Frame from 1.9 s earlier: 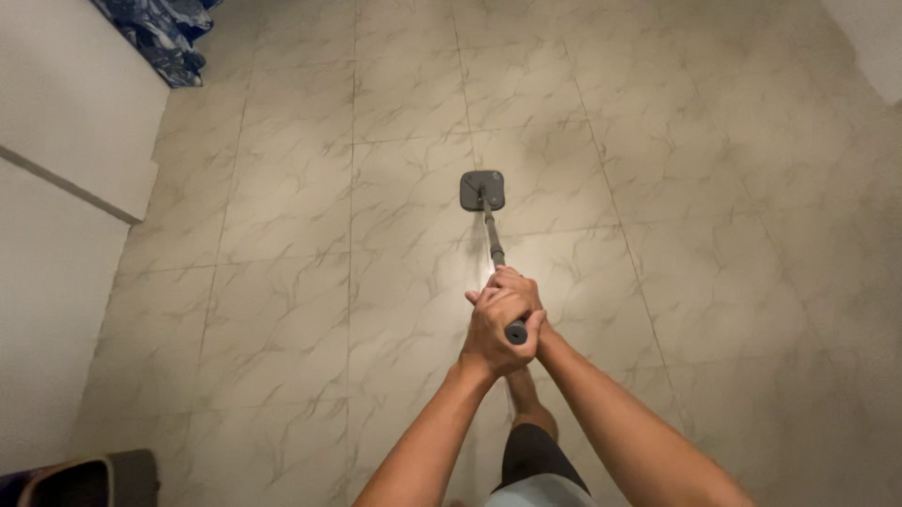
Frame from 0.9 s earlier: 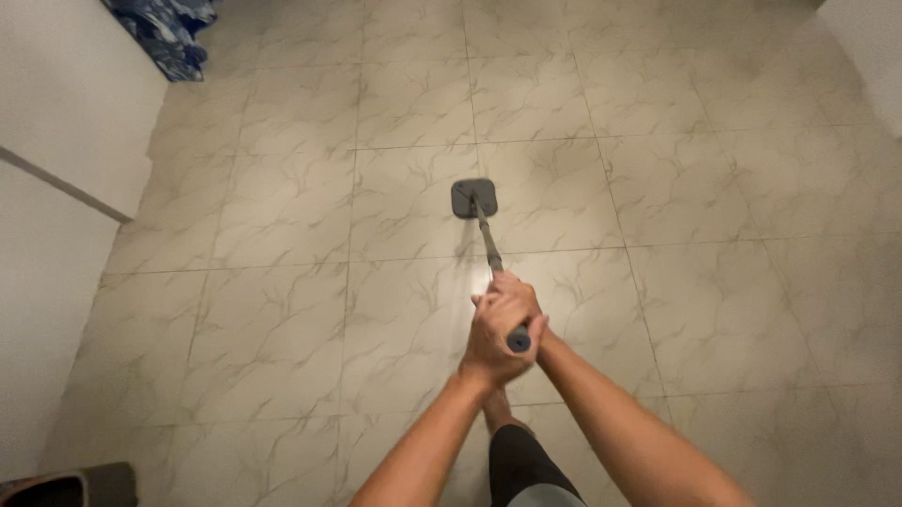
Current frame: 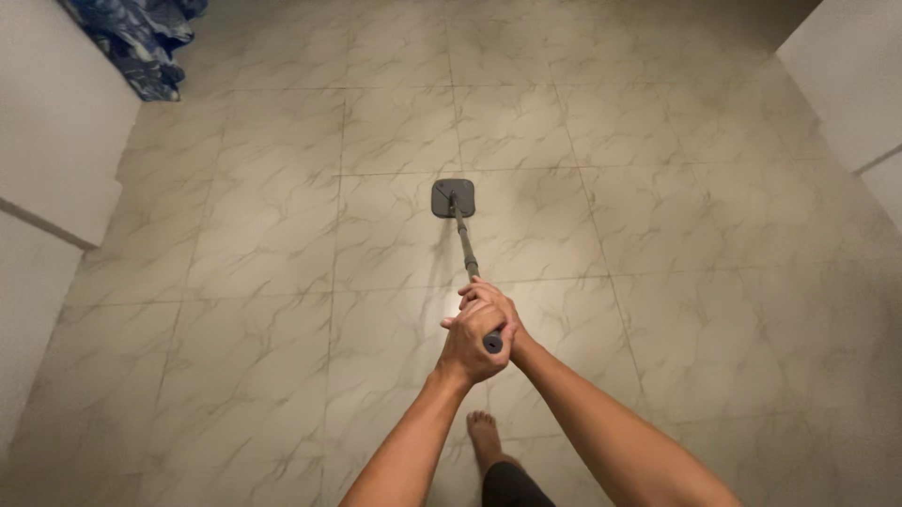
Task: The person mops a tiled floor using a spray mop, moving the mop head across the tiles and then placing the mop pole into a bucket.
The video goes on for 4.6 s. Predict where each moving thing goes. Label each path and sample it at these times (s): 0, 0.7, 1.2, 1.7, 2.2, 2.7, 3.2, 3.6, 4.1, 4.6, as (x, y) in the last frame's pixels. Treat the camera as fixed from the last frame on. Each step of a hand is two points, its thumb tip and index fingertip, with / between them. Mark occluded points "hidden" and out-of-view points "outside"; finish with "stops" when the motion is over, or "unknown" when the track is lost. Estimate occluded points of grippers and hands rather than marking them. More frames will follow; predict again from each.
gray flat mop with long pole: (468, 252) (460, 412) (458, 311) (428, 229) (422, 261) (400, 377) (401, 306) (415, 227) (399, 253) (376, 386)
left hand: (509, 328)/(503, 328) (522, 506)/outside (514, 389)/(504, 394) (468, 297)/(454, 299) (459, 336)/(449, 338) (446, 486)/(424, 479) (424, 383)/(423, 365) (446, 281)/(438, 281) (428, 325)/(423, 316) (406, 467)/(391, 465)
right hand: (444, 325)/(464, 310) (441, 456)/(453, 449) (440, 359)/(462, 364) (413, 298)/(422, 286) (400, 330)/(423, 317) (416, 385)/(412, 389) (409, 341)/(409, 338) (413, 286)/(415, 266) (398, 315)/(417, 278) (361, 449)/(374, 400)

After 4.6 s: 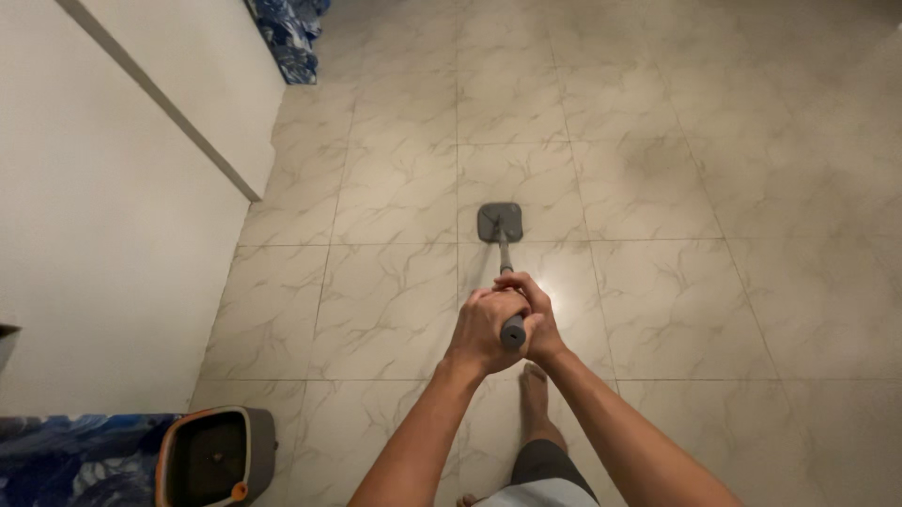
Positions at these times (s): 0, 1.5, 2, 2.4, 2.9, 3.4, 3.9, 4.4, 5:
gray flat mop with long pole: (506, 263) (477, 172) (486, 233) (510, 283) (501, 246) (487, 165) (447, 189) (434, 274) (465, 262)
left hand: (537, 320)/(522, 321) (510, 216)/(499, 217) (542, 291)/(530, 272) (578, 348)/(553, 356) (570, 307)/(550, 314) (531, 207)/(522, 212) (486, 246)/(476, 251) (484, 336)/(474, 343) (515, 322)/(500, 331)
right hand: (489, 318)/(499, 280) (475, 214)/(485, 198) (488, 287)/(491, 275) (508, 344)/(516, 330) (483, 294)/(506, 302) (473, 213)/(492, 213) (429, 252)/(455, 240) (415, 327)/(445, 324) (447, 312)/(474, 313)

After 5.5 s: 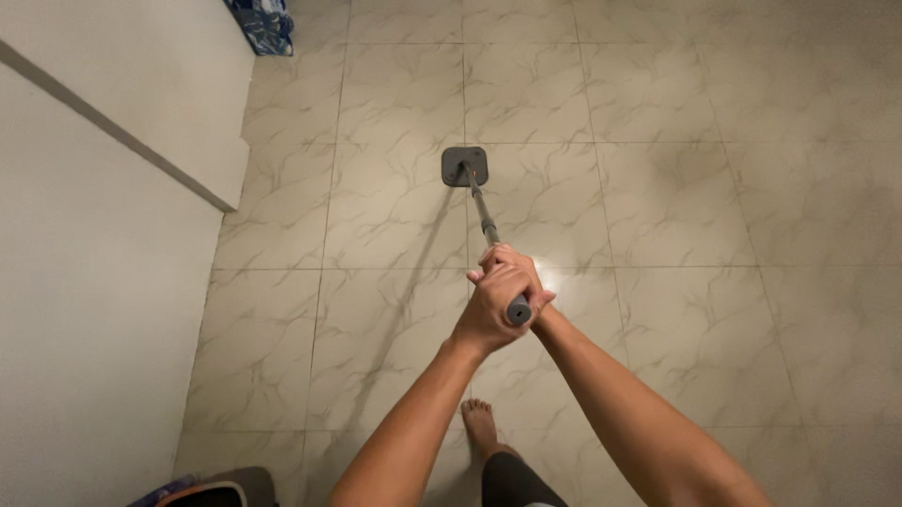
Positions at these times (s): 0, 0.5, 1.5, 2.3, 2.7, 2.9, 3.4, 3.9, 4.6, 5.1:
gray flat mop with long pole: (488, 224) (488, 224) (424, 355) (465, 226) (450, 256) (437, 298) (426, 379) (450, 298) (449, 223) (408, 315)
left hand: (554, 298)/(525, 303) (539, 295)/(527, 300) (475, 452)/(468, 442) (511, 303)/(513, 295) (496, 341)/(495, 331) (487, 392)/(486, 379) (472, 498)/(462, 474) (486, 385)/(482, 371) (477, 297)/(469, 292) (445, 416)/(434, 395)
right hand: (470, 277)/(492, 275) (469, 278)/(489, 274) (417, 373)/(439, 375) (449, 289)/(467, 283) (430, 316)/(448, 310) (420, 351)/(438, 345) (430, 406)/(435, 397) (451, 339)/(455, 338) (443, 288)/(447, 248) (408, 375)/(416, 338)

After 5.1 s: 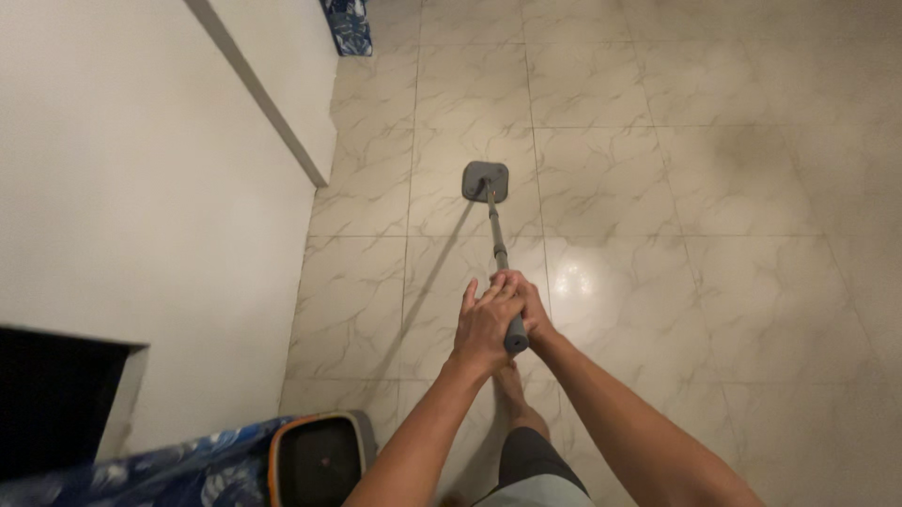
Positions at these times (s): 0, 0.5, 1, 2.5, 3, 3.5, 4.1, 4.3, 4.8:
gray flat mop with long pole: (499, 246) (529, 295) (541, 229) (486, 299) (466, 269) (482, 200) (470, 228) (457, 263) (432, 339)
left hand: (535, 322)/(523, 309) (574, 374)/(561, 349) (578, 293)/(568, 280) (521, 377)/(509, 363) (498, 352)/(489, 340) (507, 260)/(500, 254) (498, 296)/(490, 287) (487, 336)/(476, 325) (460, 432)/(452, 412)
right hand: (495, 300)/(497, 276) (515, 338)/(526, 326) (530, 286)/(533, 274) (479, 335)/(482, 332) (462, 315)/(465, 311) (476, 254)/(475, 233) (467, 289)/(466, 256) (451, 316)/(456, 298) (426, 397)/(434, 377)

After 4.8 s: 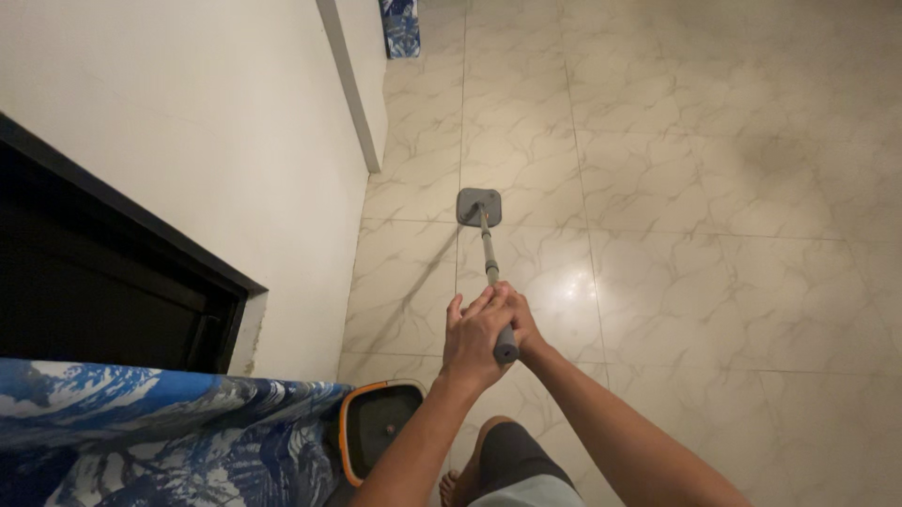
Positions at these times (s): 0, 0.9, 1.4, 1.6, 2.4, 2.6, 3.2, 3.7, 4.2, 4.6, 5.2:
gray flat mop with long pole: (490, 263) (520, 161) (474, 167) (463, 203) (462, 251) (450, 220) (465, 151) (476, 192) (471, 244) (444, 201) (477, 140)
left hand: (523, 332)/(513, 319) (546, 215)/(539, 207) (498, 223)/(490, 217) (489, 266)/(482, 249) (501, 309)/(496, 301) (483, 271)/(482, 256) (490, 205)/(483, 205) (507, 245)/(497, 245) (513, 295)/(495, 297) (479, 254)/(469, 252) (505, 193)/(499, 191)
right hand: (482, 317)/(485, 305) (520, 205)/(508, 187) (470, 224)/(467, 196) (454, 252)/(458, 244) (450, 297)/(453, 292) (439, 265)/(445, 261) (458, 206)/(458, 193) (472, 236)/(471, 229) (457, 284)/(460, 274) (426, 245)/(440, 243) (473, 188)/(474, 187)

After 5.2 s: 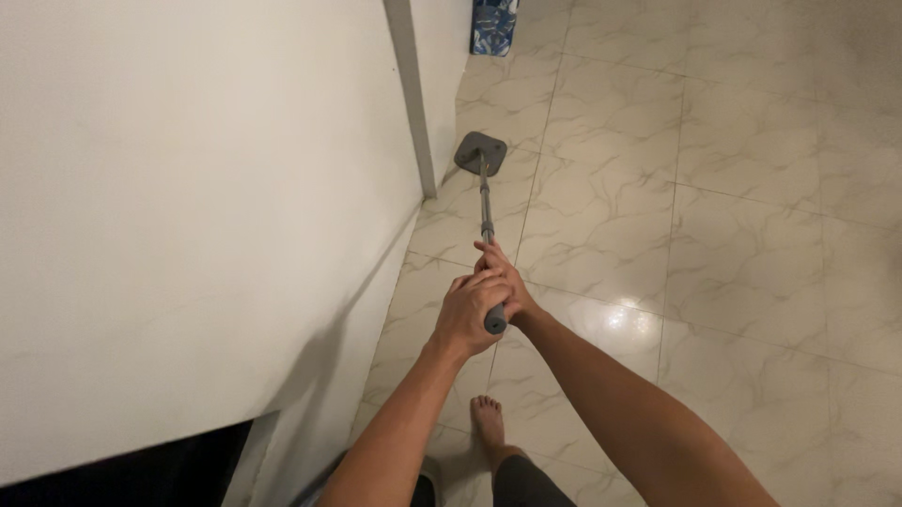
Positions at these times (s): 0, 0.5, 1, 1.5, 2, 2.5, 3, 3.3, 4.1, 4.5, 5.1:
gray flat mop with long pole: (486, 225) (450, 305) (443, 485) (467, 378) (481, 237) (472, 278) outside outside (530, 407) (501, 489) outside
left hand: (514, 308)/(506, 303) (483, 409)/(474, 402) outside (513, 498)/(493, 498) (517, 318)/(504, 314) (496, 368)/(488, 362) outside outside outside outside outside
right hand: (476, 278)/(478, 277) (445, 349)/(452, 352) (420, 499)/(436, 495) (443, 420)/(451, 413) (455, 298)/(474, 281) (433, 338)/(470, 329) outside outside (502, 468)/(525, 459) outside outside

